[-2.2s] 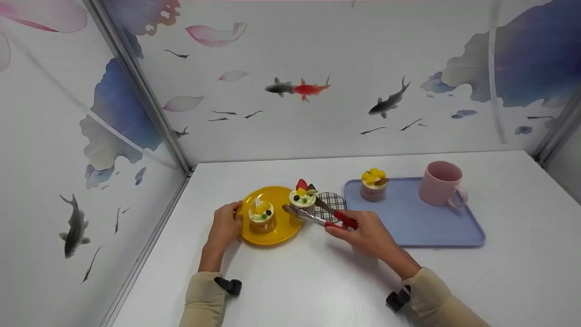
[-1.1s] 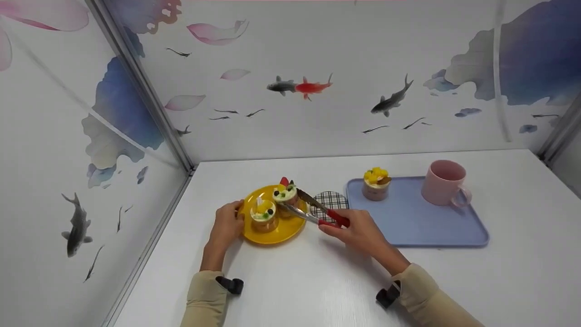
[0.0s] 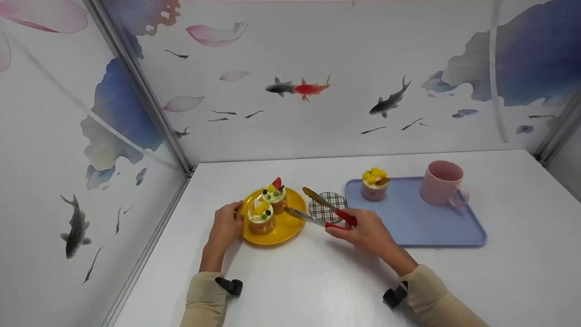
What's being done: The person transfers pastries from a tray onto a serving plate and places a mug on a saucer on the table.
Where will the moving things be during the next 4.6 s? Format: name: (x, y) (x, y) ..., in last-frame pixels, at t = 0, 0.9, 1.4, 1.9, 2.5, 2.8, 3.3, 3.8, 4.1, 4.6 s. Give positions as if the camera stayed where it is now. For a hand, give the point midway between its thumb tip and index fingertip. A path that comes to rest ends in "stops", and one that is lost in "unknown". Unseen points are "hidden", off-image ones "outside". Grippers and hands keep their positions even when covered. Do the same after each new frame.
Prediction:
red-handled metal tongs: (330, 217) (350, 215) (359, 211) (365, 206) (369, 203) (373, 201) (378, 200) (385, 198) stops
right hand: (337, 227) (356, 224) (363, 221) (368, 213) (372, 212) (375, 210) (381, 208) (390, 208) stops

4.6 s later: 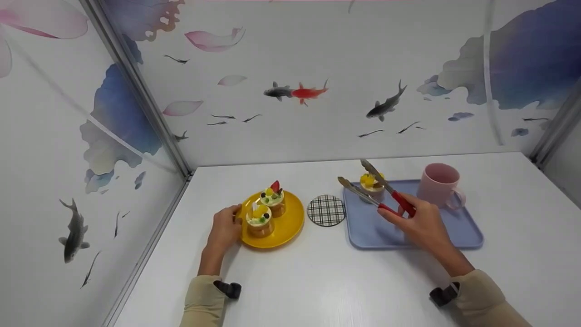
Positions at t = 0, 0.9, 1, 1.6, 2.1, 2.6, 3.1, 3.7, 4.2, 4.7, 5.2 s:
red-handled metal tongs: (386, 199) (396, 195) (397, 195) (396, 199) (397, 202) stops
right hand: (389, 207) (399, 204) (400, 206) (399, 211) stops

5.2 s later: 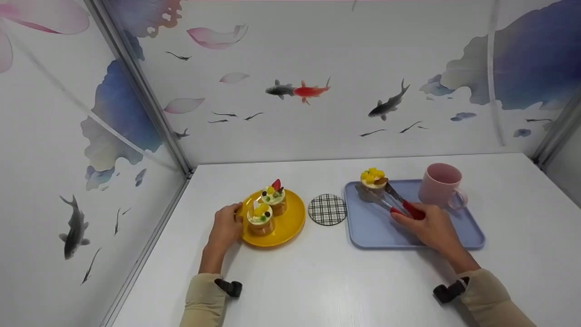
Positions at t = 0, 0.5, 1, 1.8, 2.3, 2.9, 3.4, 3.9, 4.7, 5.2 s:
red-handled metal tongs: (398, 205) (396, 204) (394, 204) (387, 204) (385, 205) (382, 206) (381, 206) stops
mango-topped pastry: (373, 184) (372, 183) (370, 181) (362, 181) (359, 182) (356, 182) (348, 190) stops
right hand: (400, 213) (399, 213) (397, 213) (391, 212) (388, 213) stops

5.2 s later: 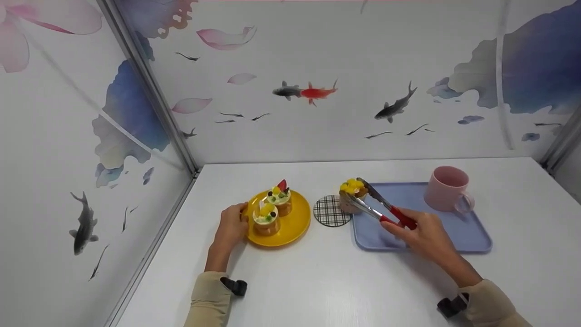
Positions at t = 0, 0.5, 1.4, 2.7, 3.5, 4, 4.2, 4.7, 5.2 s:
red-handled metal tongs: (386, 213) (400, 216) (404, 218) (397, 215) (388, 216) (378, 217) (375, 217) (366, 217) (355, 218)
mango-topped pastry: (352, 195) (365, 198) (370, 199) (369, 196) (360, 194) (349, 196) (346, 196) (338, 197) (327, 199)
right hand: (391, 219) (405, 224) (407, 226) (400, 223) (391, 224) (383, 224) (378, 224) (370, 222) (358, 224)

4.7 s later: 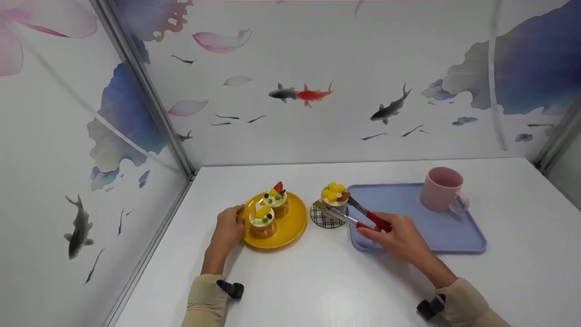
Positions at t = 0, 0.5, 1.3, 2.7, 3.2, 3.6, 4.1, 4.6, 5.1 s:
red-handled metal tongs: (362, 218) (351, 220) (335, 223) (326, 232) (328, 232) (333, 232) (337, 230) (356, 223) (375, 222)
mango-topped pastry: (334, 199) (323, 201) (308, 205) (286, 215) stops
right hand: (366, 223) (354, 225) (339, 231) (330, 240) (331, 239) (336, 238) (342, 235) (359, 232) (378, 228)

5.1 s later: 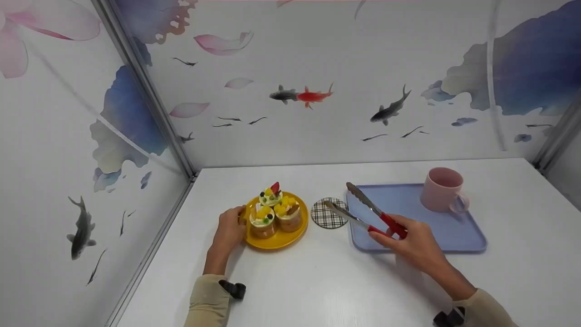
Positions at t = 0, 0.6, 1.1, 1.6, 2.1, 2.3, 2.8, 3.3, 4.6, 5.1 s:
red-handled metal tongs: (376, 222) (396, 225) (406, 227) (422, 228) (438, 234) (439, 236) (448, 242) (455, 250) (454, 259) (455, 259)
right hand: (379, 228) (400, 228) (410, 230) (428, 232) (440, 238) (442, 240) (451, 246) (460, 254) (461, 257) (471, 231)

